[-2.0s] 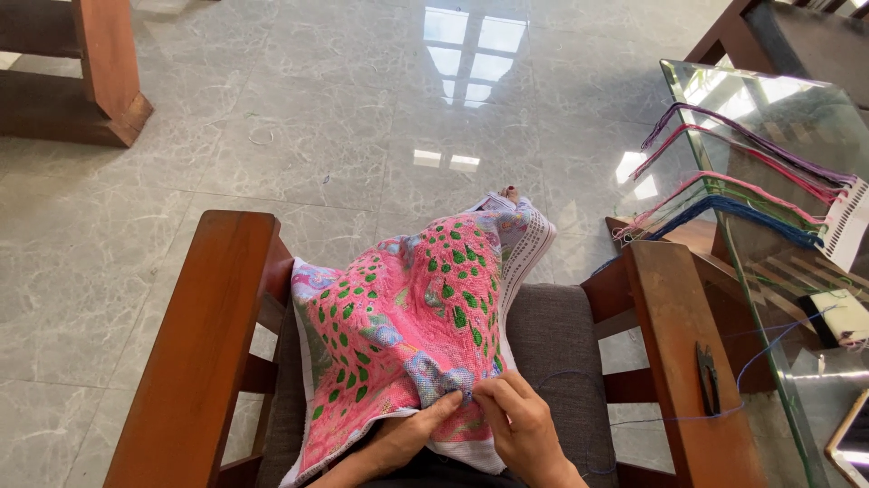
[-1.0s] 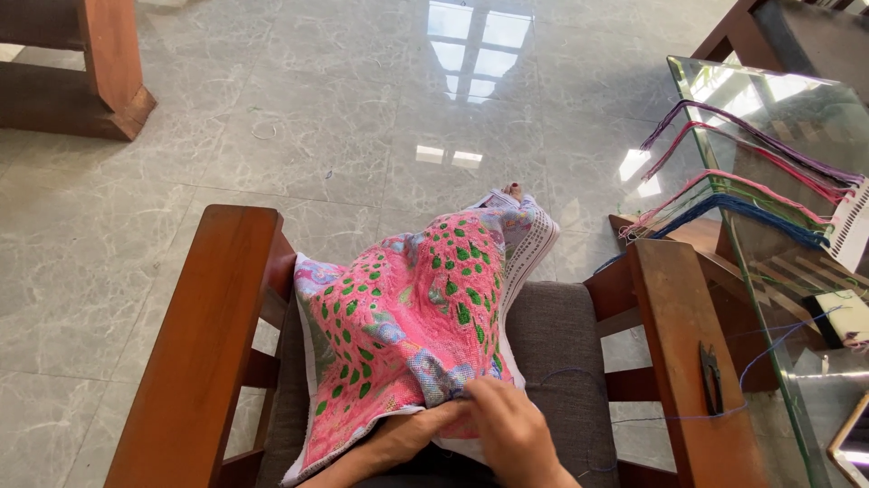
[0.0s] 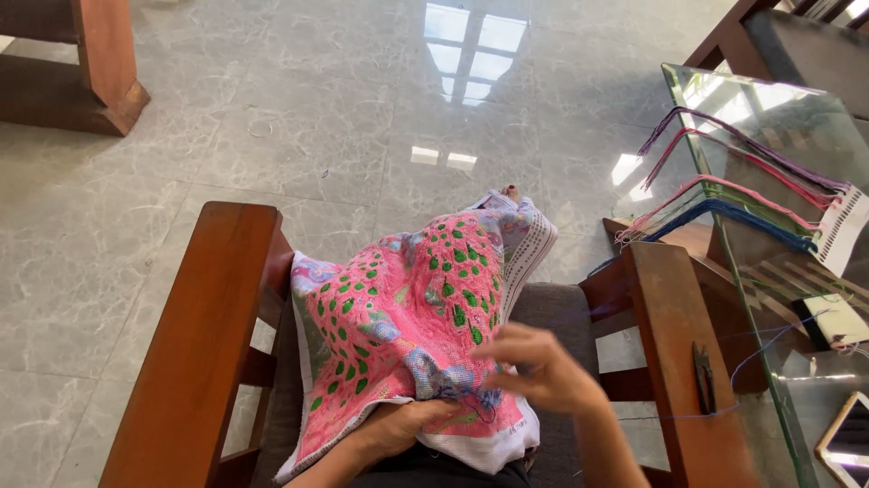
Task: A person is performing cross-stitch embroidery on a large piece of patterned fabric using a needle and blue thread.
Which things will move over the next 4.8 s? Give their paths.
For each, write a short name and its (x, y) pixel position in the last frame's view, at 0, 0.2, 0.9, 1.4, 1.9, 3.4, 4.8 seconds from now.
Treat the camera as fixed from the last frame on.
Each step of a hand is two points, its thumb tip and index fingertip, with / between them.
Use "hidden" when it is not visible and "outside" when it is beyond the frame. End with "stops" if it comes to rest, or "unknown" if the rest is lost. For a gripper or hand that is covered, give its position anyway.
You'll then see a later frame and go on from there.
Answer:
needle with blue thread: (486, 380) (470, 393) (508, 311) (475, 391) (473, 392) (482, 395) (505, 441)
right hand: (489, 371)/(477, 351) (471, 386)/(471, 381) (511, 287)/(522, 292) (486, 401)/(480, 389) (487, 402)/(480, 387) (489, 391)/(489, 397) (568, 443)/(578, 416)

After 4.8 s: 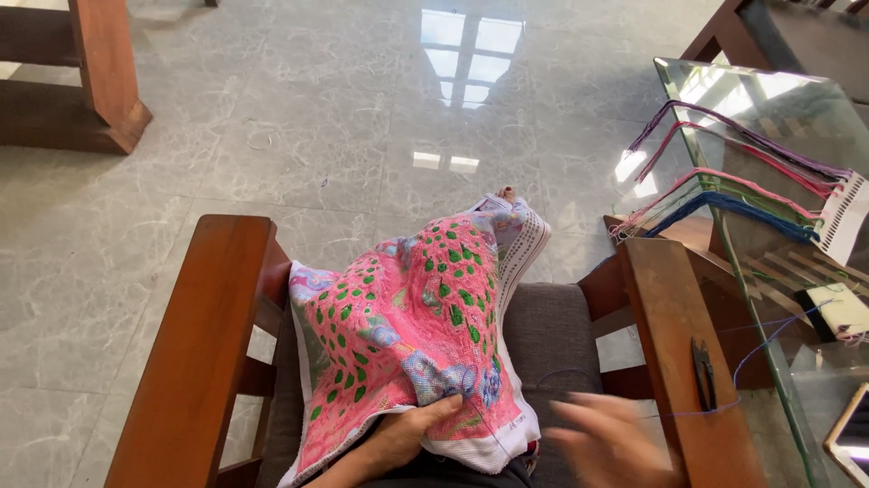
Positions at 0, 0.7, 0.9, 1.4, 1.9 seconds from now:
needle with blue thread: (500, 434) (461, 447) (455, 449) (462, 396) (463, 395)

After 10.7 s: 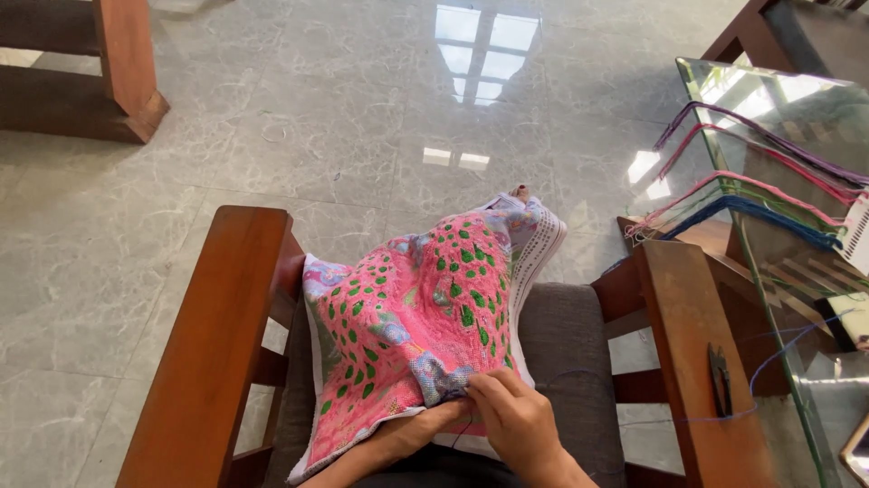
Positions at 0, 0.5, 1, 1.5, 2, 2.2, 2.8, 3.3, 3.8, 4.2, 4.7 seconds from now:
needle with blue thread: (467, 393) (518, 353) (492, 360) (528, 319) (532, 313) (481, 373) (470, 382) (469, 382) (469, 384) (472, 383) (475, 385)
left hand: (470, 404)/(478, 386) (470, 402)/(461, 368) (454, 396)/(466, 384) (455, 397)/(461, 371) (459, 392)/(461, 368) (460, 381)/(470, 371) stops
right hand: (476, 388)/(471, 383) (689, 260)/(657, 290) (506, 358)/(498, 346) (550, 297)/(549, 303) (538, 327)/(540, 326) (487, 389)/(485, 388) (483, 390)/(474, 380) (481, 389)/(474, 380) (484, 388)/(472, 385) (478, 381)/(471, 381) (482, 383)/(483, 388)

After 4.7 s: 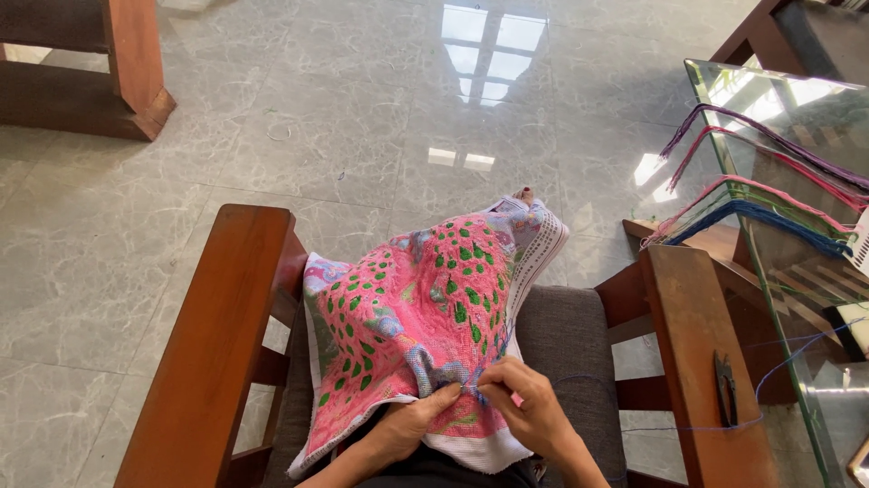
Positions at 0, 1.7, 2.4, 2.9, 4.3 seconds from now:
needle with blue thread: (474, 388) (553, 456) (494, 391) (478, 397) (470, 390)
left hand: (460, 382)/(464, 371) (465, 389)/(471, 369) (465, 402)/(472, 382) (465, 401)/(471, 381) (460, 385)/(468, 378)
right hand: (480, 386)/(482, 391) (548, 429)/(554, 396) (499, 413)/(501, 398) (488, 405)/(479, 391) (479, 401)/(476, 388)

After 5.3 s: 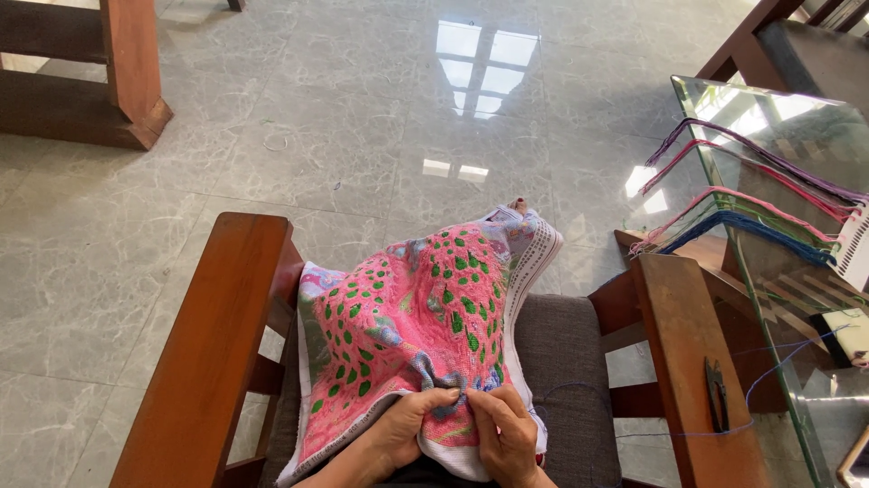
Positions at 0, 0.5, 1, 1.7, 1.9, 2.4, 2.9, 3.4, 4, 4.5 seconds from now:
needle with blue thread: (466, 393) (467, 385) (496, 328) (471, 389) (509, 321) (559, 302) (470, 388) stops
left hand: (457, 396)/(469, 394) (467, 409)/(475, 395) (463, 413)/(473, 397) (457, 398)/(470, 393) (458, 398)/(467, 383) (458, 404)/(470, 392) (458, 390)/(470, 385) stops
right hand: (476, 402)/(469, 391) (470, 389)/(466, 374) (589, 225)/(550, 252) (471, 373)/(472, 379) (526, 296)/(525, 300) (573, 288)/(585, 286) (483, 398)/(474, 385) (486, 400)/(472, 387) (485, 391)/(470, 387) (475, 390)/(473, 388)

